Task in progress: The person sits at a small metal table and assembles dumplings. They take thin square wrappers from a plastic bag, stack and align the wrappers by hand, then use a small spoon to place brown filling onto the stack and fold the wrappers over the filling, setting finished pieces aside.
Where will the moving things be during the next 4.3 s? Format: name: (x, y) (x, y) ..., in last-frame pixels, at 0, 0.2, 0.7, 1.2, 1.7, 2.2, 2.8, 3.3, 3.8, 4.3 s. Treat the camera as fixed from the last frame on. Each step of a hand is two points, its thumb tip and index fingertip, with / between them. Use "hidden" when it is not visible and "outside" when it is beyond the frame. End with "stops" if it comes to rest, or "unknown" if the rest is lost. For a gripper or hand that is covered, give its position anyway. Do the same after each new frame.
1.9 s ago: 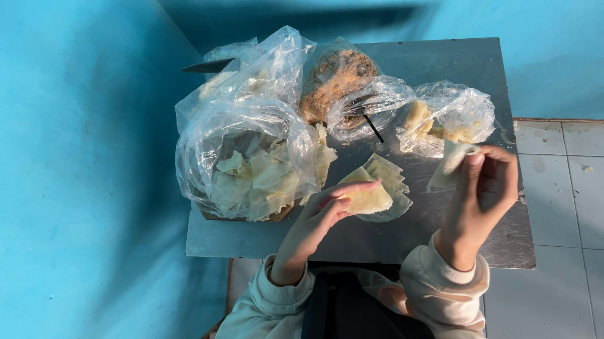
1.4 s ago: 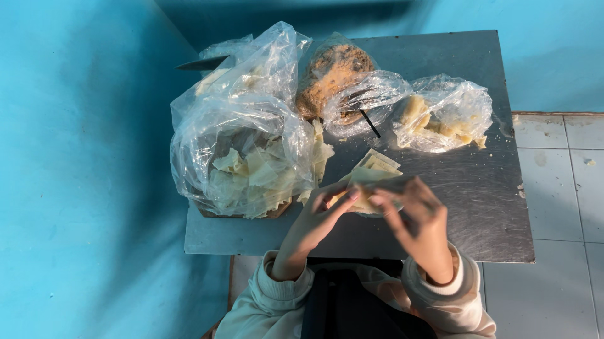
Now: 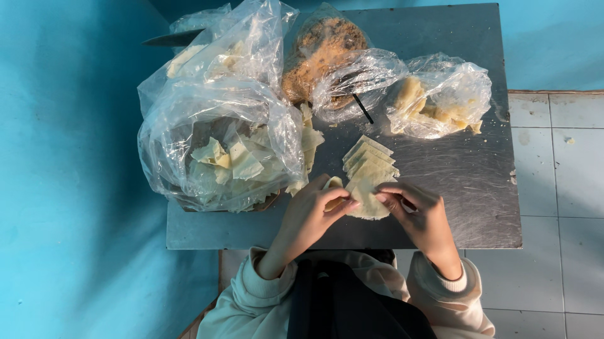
small stack of pale yellow wrappers: (333, 188) (343, 178) (344, 176) (342, 177) (352, 191) (347, 189) (356, 189) (344, 181) (341, 178) (334, 196)
left hand: (358, 205)/(349, 197) (364, 189)/(351, 190) (364, 187)/(350, 189) (368, 189)/(346, 194) (357, 192)/(364, 165) (341, 201)/(336, 169) (323, 183)/(350, 179) (309, 191)/(334, 185) (315, 191)/(328, 175) (343, 206)/(347, 197)
right hand: (381, 198)/(380, 188) (386, 183)/(390, 177) (383, 182)/(389, 174) (383, 185)/(392, 175) (395, 188)/(392, 172) (367, 189)/(373, 177) (355, 186)/(372, 170) (331, 220)/(335, 205) (341, 205)/(343, 195) (392, 183)/(388, 176)

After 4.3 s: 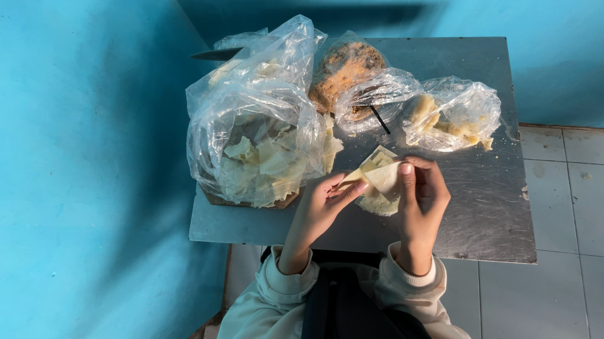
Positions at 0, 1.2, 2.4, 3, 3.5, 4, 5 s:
small stack of pale yellow wrappers: (353, 179) (330, 181) (360, 198) (357, 198) (350, 198) (289, 172) (269, 134)
thin square dumpling wrapper: (385, 178) (352, 175) (389, 204) stops
left hand: (362, 187)/(365, 183) (347, 180)/(347, 176) (384, 202)/(370, 208) (380, 200)/(367, 203) (381, 206)/(360, 205) (290, 174)/(294, 156) (396, 241)/(405, 230)
right hand: (406, 166)/(403, 161) (364, 182)/(373, 165) (403, 195)/(412, 193) (401, 192)/(412, 190) (403, 199)/(416, 194) (416, 202)/(423, 192) (439, 133)/(448, 108)

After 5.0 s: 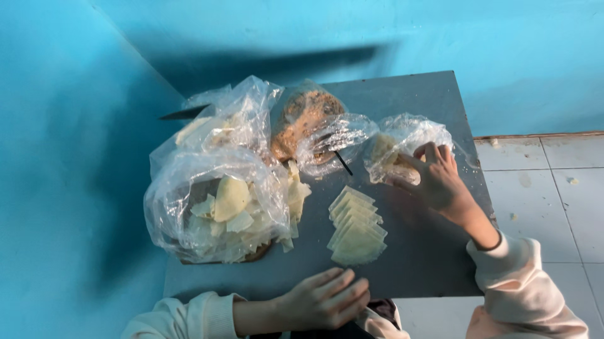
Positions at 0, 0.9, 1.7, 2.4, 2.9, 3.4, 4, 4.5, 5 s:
left hand: (357, 305)/(364, 292) (374, 297)/(386, 281) (375, 297)/(385, 284) (339, 252)/(345, 235) stops
right hand: (394, 181)/(399, 156) (391, 169)/(396, 162) (392, 180)/(398, 160) (380, 226)/(349, 218) (378, 226)/(359, 208) (374, 230)/(350, 217) (368, 223)/(349, 203) (368, 218)/(351, 195) (370, 224)/(355, 216)

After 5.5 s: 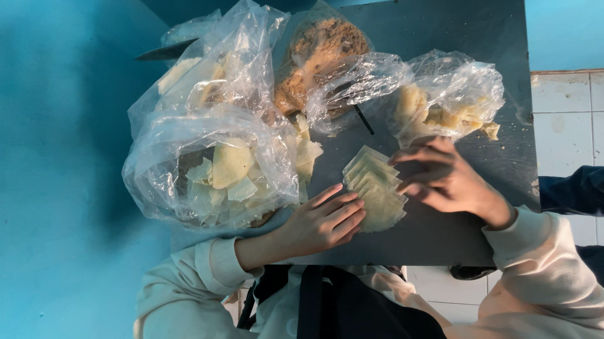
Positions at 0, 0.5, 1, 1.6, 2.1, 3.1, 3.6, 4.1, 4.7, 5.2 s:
right hand: (409, 195)/(401, 191) (421, 141)/(429, 124) (429, 137)/(433, 124) (436, 144)/(455, 105) (397, 194)/(371, 179) (389, 199)/(370, 170) (389, 189)/(373, 166) (455, 149)/(449, 136) (430, 141)/(437, 126) (428, 142)/(429, 132)

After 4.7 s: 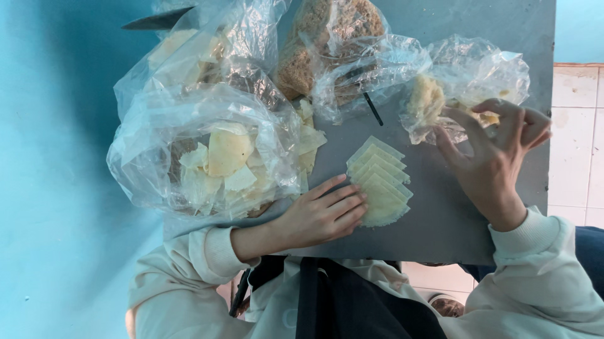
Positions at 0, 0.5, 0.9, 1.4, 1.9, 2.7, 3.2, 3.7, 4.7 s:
right hand: (443, 137)/(452, 122) (440, 138)/(442, 128) (435, 137)/(445, 131) (414, 173)/(406, 151) (391, 182)/(374, 159) (394, 189)/(376, 167) (388, 173)/(372, 149) (387, 170)/(374, 132) (391, 175)/(394, 139)

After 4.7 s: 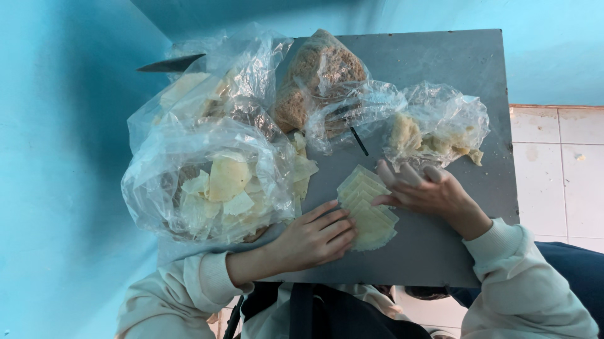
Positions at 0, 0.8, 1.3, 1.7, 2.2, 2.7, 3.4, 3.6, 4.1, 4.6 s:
small black spoon: (356, 135) (356, 136) (357, 136) (356, 126) (354, 121) (356, 126) (363, 122) (374, 136) (391, 224) (387, 235)
left hand: (343, 246)/(352, 231) (347, 249)/(356, 237) (343, 255)/(356, 243) (344, 257)/(355, 247) (343, 257)/(351, 248) (343, 258)/(350, 249) (344, 259)/(350, 248) (344, 249)/(343, 237) (342, 250)/(332, 238) (344, 247)/(337, 242)
right hand: (378, 200)/(378, 167) (382, 147)/(368, 128) (349, 141)/(347, 121) (353, 122)/(344, 121) (366, 116)/(354, 115) (363, 128)/(357, 118) (379, 116)/(368, 118) (405, 132)/(391, 131) (426, 218)/(410, 215) (420, 243)/(411, 236)

